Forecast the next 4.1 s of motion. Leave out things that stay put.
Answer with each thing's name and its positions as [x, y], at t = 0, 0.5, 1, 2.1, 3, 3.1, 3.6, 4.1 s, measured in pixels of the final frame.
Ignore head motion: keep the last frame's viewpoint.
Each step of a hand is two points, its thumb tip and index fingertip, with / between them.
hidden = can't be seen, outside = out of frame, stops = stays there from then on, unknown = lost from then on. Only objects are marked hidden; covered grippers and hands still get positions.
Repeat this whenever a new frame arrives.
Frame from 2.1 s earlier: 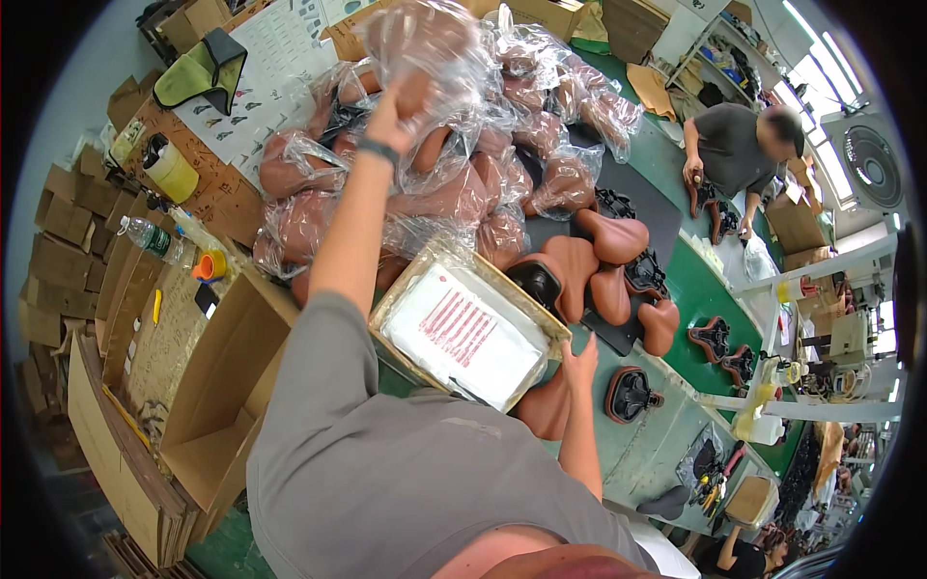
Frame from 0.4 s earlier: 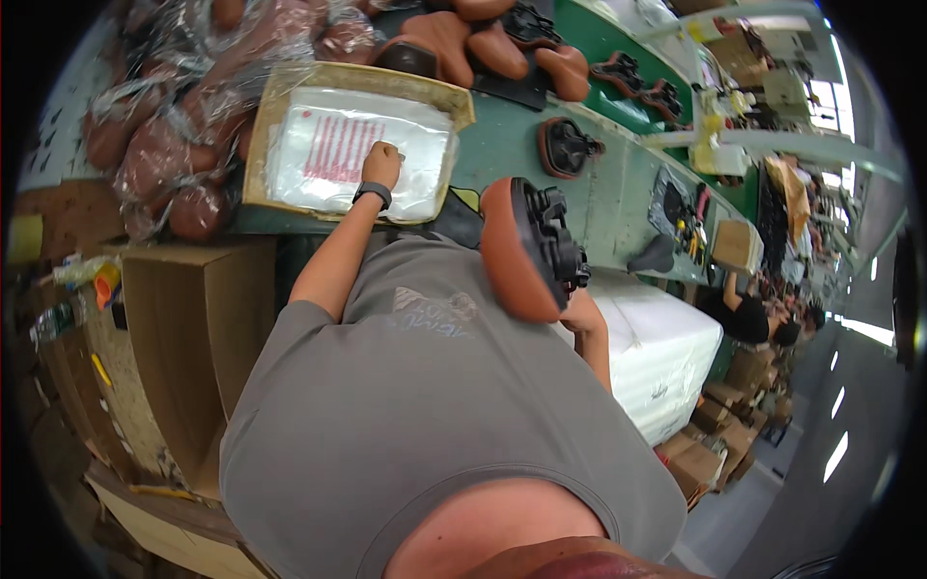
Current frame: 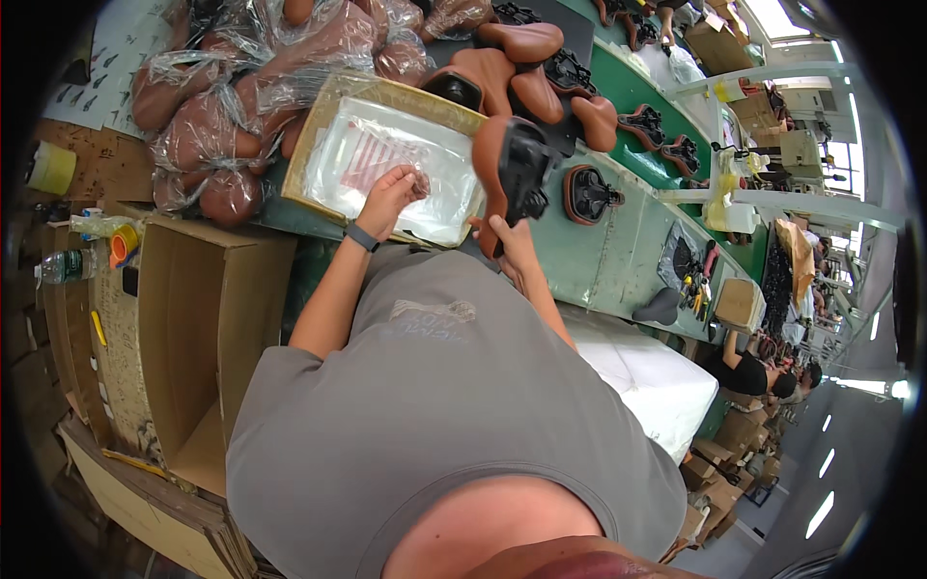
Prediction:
brown bicycle saddle: [510, 174] [503, 127] [474, 190] hidden hidden hidden hidden hidden
brown bicycle saddle: [536, 96] [536, 96] [536, 96] [518, 108] [555, 241] [561, 230] [590, 230] [467, 162]
clear plastic bag: [388, 162] [388, 169] [456, 129] hidden hidden hidden hidden hidden
clear plastic bag: hidden hidden hidden hidden hidden hidden [394, 171] [392, 150]
left hand: [411, 176]/[420, 177] [333, 174]/[334, 167] [480, 164]/[481, 166] [453, 132]/[454, 113] [453, 197]/[446, 192] [444, 198]/[438, 195] [428, 180]/[430, 184] [403, 180]/[413, 175]
right hand: [492, 218]/[488, 206] [487, 195]/[474, 176] [495, 225]/[509, 184] [515, 83]/[548, 71] [572, 266]/[535, 251] [580, 266]/[538, 248] [553, 280]/[563, 260] [479, 200]/[455, 192]

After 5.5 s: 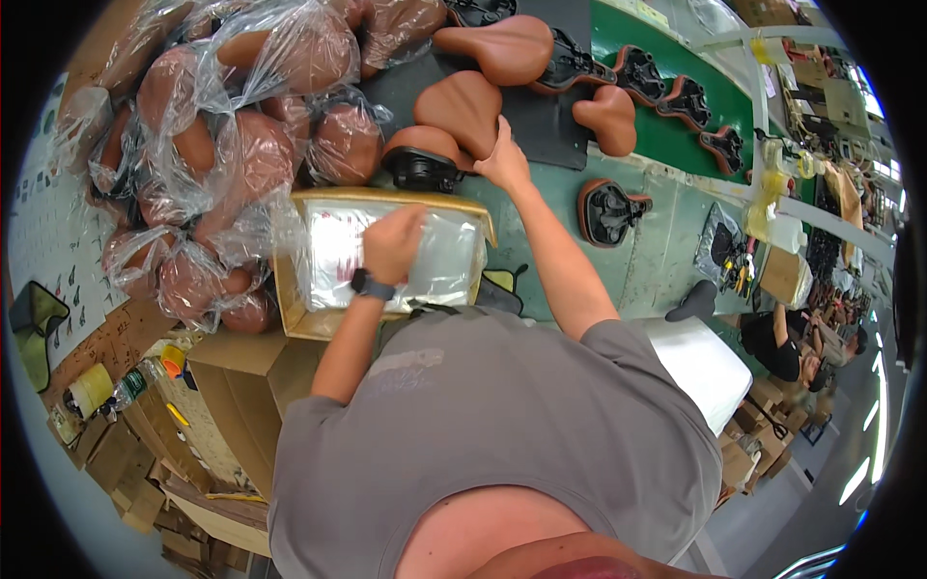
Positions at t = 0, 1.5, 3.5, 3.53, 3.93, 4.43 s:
brown bicycle saddle: [461, 110] [415, 293] [416, 65] stops
brown bicycle saddle: [426, 159] [426, 159] [565, 236] [576, 253] [557, 335] [621, 379]
clear plastic bag: hidden [355, 243] [421, 63] stops
left hand: [418, 215]/[415, 207] [419, 344]/[422, 340] [427, 279]/[426, 261] [438, 286]/[440, 268] [570, 435]/[596, 419] [467, 259]/[454, 250]
right hand: [472, 161]/[510, 118] [434, 355]/[427, 334] [595, 284]/[563, 273] [610, 307]/[566, 289] [597, 412]/[522, 383] [547, 429]/[559, 409]

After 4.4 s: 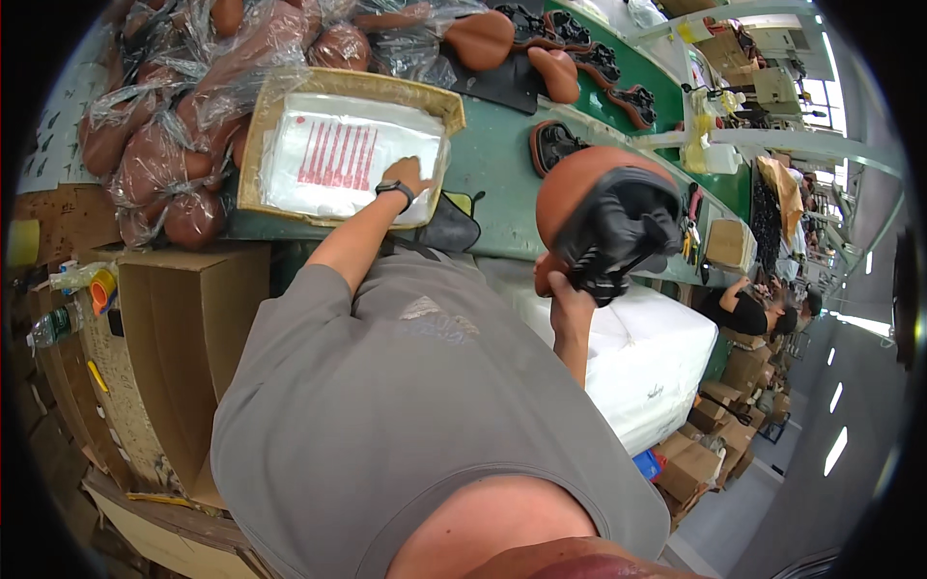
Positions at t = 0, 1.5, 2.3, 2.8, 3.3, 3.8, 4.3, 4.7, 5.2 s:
brown bicycle saddle: [605, 220] [541, 117] [395, 5] outside stops
brown bicycle saddle: [556, 145] hidden [564, 145] [515, 186] [506, 226] [500, 189] [421, 147] [560, 113] [475, 76]
clear plastic bag: hidden [417, 146] [366, 4] outside stops
clear plastic bag: hidden hidden hidden hidden hidden [356, 156] [355, 148] [414, 122] [488, 33]
left hand: [428, 173]/[416, 166] [345, 93]/[361, 84] outside [435, 146]/[426, 146] [418, 163]/[410, 162] [361, 170]/[352, 167] [409, 204]/[411, 207] [310, 88]/[321, 84] [462, 9]/[464, 10]
right hand: [541, 273]/[550, 252] [533, 149]/[513, 135] [587, 156]/[592, 132] [525, 191]/[504, 194] [493, 262]/[531, 245] [510, 239]/[493, 219] [432, 184]/[426, 177] [545, 163]/[522, 148] [510, 88]/[492, 93]

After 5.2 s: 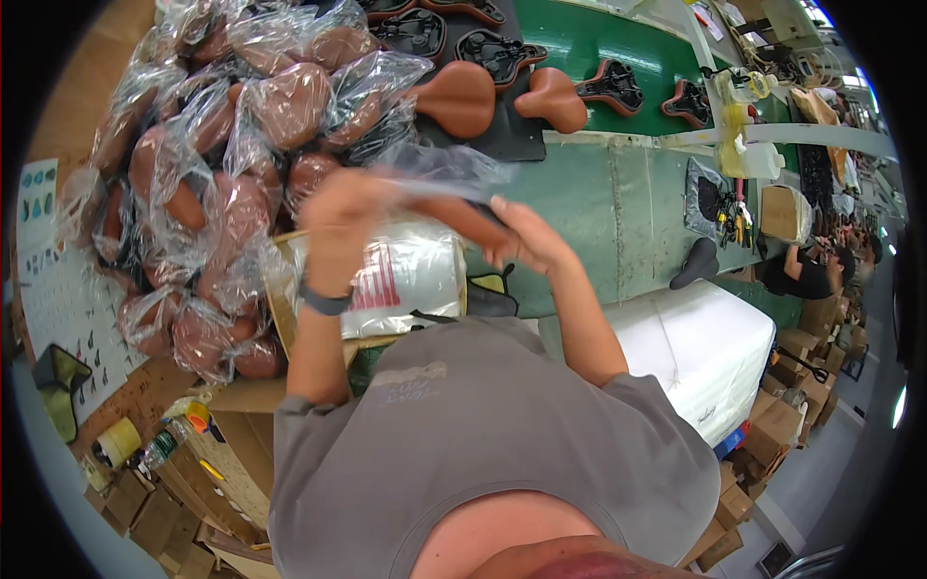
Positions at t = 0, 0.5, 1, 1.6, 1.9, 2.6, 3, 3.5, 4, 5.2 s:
brown bicycle saddle: [449, 206] [311, 174] stops
brown bicycle saddle: [553, 98] [554, 94] [533, 289] [566, 273] [473, 245] [472, 239] [529, 255] [478, 252] [532, 170] [192, 97]
brown bicycle saddle: [456, 98] [456, 98] [456, 98] [456, 98] [456, 98] [456, 98] [456, 98] [456, 98] [456, 98] [476, 95]
clear plastic bag: [435, 174] [300, 187] [312, 181] stops
clear plastic bag: hidden hidden hidden [367, 266] [353, 283] [406, 295] [447, 296] [427, 197] [404, 109] [183, 124]
left hand: [383, 195]/[386, 193] [295, 283]/[281, 281] [447, 270]/[436, 267] [385, 277]/[392, 276] [394, 329]/[393, 320] [369, 357]/[381, 355] [416, 325]/[421, 320] [389, 208]/[398, 202] [295, 91]/[329, 71] [161, 237]/[169, 230]
right hand: [490, 212]/[477, 206] [539, 95]/[541, 88] [539, 327]/[566, 309] [574, 352]/[529, 345] [477, 346]/[471, 320] [473, 334]/[462, 317] [510, 362]/[504, 337] [516, 302]/[517, 253] [516, 238]/[515, 213] [423, 100]/[418, 89]

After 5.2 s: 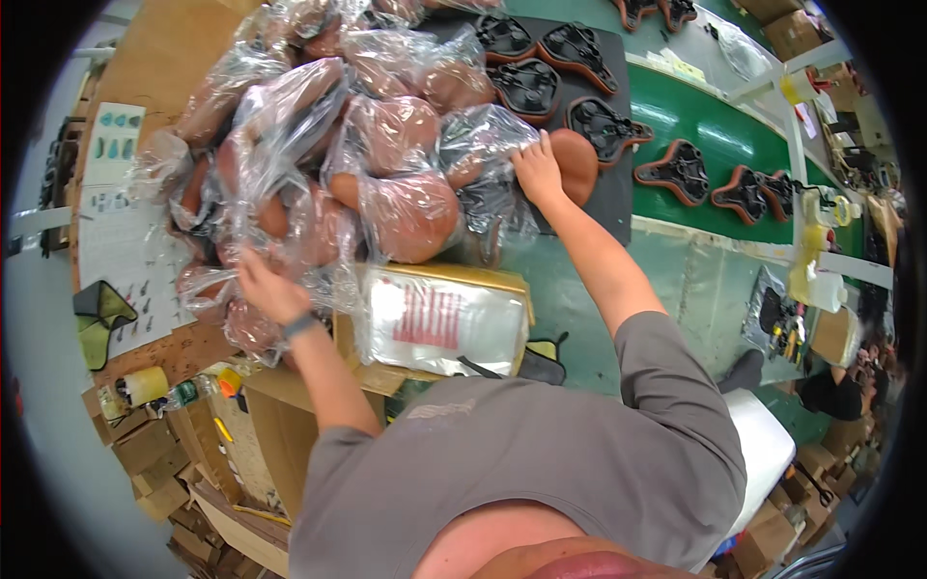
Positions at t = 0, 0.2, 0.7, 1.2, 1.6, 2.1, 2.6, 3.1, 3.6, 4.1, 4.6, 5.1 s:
brown bicycle saddle: [290, 113] [337, 68] hidden hidden hidden hidden hidden hidden hidden hidden hidden hidden
brown bicycle saddle: [571, 166] [571, 189] [598, 374] [614, 400] [516, 360] [548, 334] [604, 292] [513, 229] [322, 140] [338, 141] stops
brown bicycle saddle: [603, 129] [603, 129] [603, 129] [603, 129] [603, 129] [603, 129] [603, 129] [603, 129] [586, 133] [591, 272] [605, 440] [492, 375]
clear plastic bag: [278, 138] [330, 77] hidden hidden hidden hidden hidden hidden hidden hidden hidden hidden
clear plastic bag: hidden hidden hidden [435, 305] [416, 325] [400, 339] [479, 296] [503, 193] [301, 168] [332, 150] stops
left hand: [240, 246]/[249, 240] [437, 314]/[437, 307] [504, 325]/[496, 321] [481, 316]/[485, 312] [446, 391]/[452, 383] [379, 391]/[386, 384] [399, 310]/[413, 306] [447, 203]/[466, 188] [281, 280]/[268, 277] [508, 333]/[499, 326] [498, 322]/[495, 320] [437, 372]/[447, 368]
right hand: [519, 162]/[516, 150] [538, 193]/[532, 164] [589, 403]/[618, 387] [625, 460]/[580, 442] [505, 441]/[504, 414] [530, 420]/[514, 390] [581, 368]/[567, 337] [562, 237]/[545, 221] [619, 152]/[620, 121] [602, 298]/[580, 296] [587, 465]/[586, 428] [500, 408]/[497, 384]

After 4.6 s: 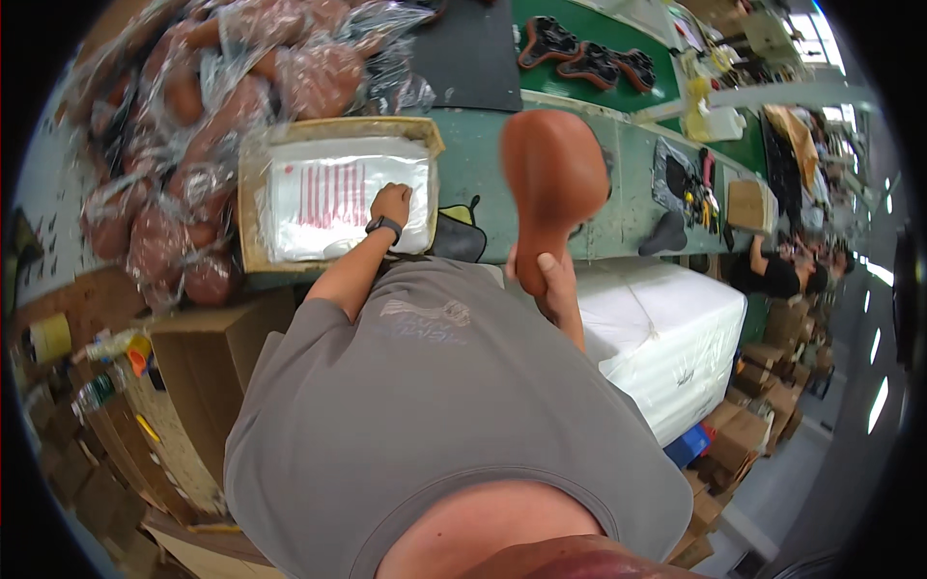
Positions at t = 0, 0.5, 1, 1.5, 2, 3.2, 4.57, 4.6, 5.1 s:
brown bicycle saddle: [555, 185] [412, 171] [426, 127] [443, 99] outside outside hidden hidden hidden
brown bicycle saddle: outside outside outside outside outside outside [483, 207] stops
brown bicycle saddle: outside outside outside outside outside [488, 24] [534, 183] [533, 182] [554, 194]
clear plastic bag: hidden [313, 183] [369, 217] [422, 79] [220, 11] outside hidden hidden hidden
left hand: [408, 191]/[405, 192] [351, 208]/[362, 206] [303, 201]/[315, 199] [445, 123]/[452, 130] [231, 8]/[248, 3] outside [453, 195]/[446, 197] [442, 192]/[435, 194] [415, 195]/[405, 194]
right hand: [544, 251]/[529, 222] [427, 216]/[418, 203] [440, 210]/[422, 182] [454, 155]/[480, 110] outside [464, 45]/[475, 23] [521, 209]/[544, 214] [517, 203]/[539, 206] [543, 225]/[540, 224]

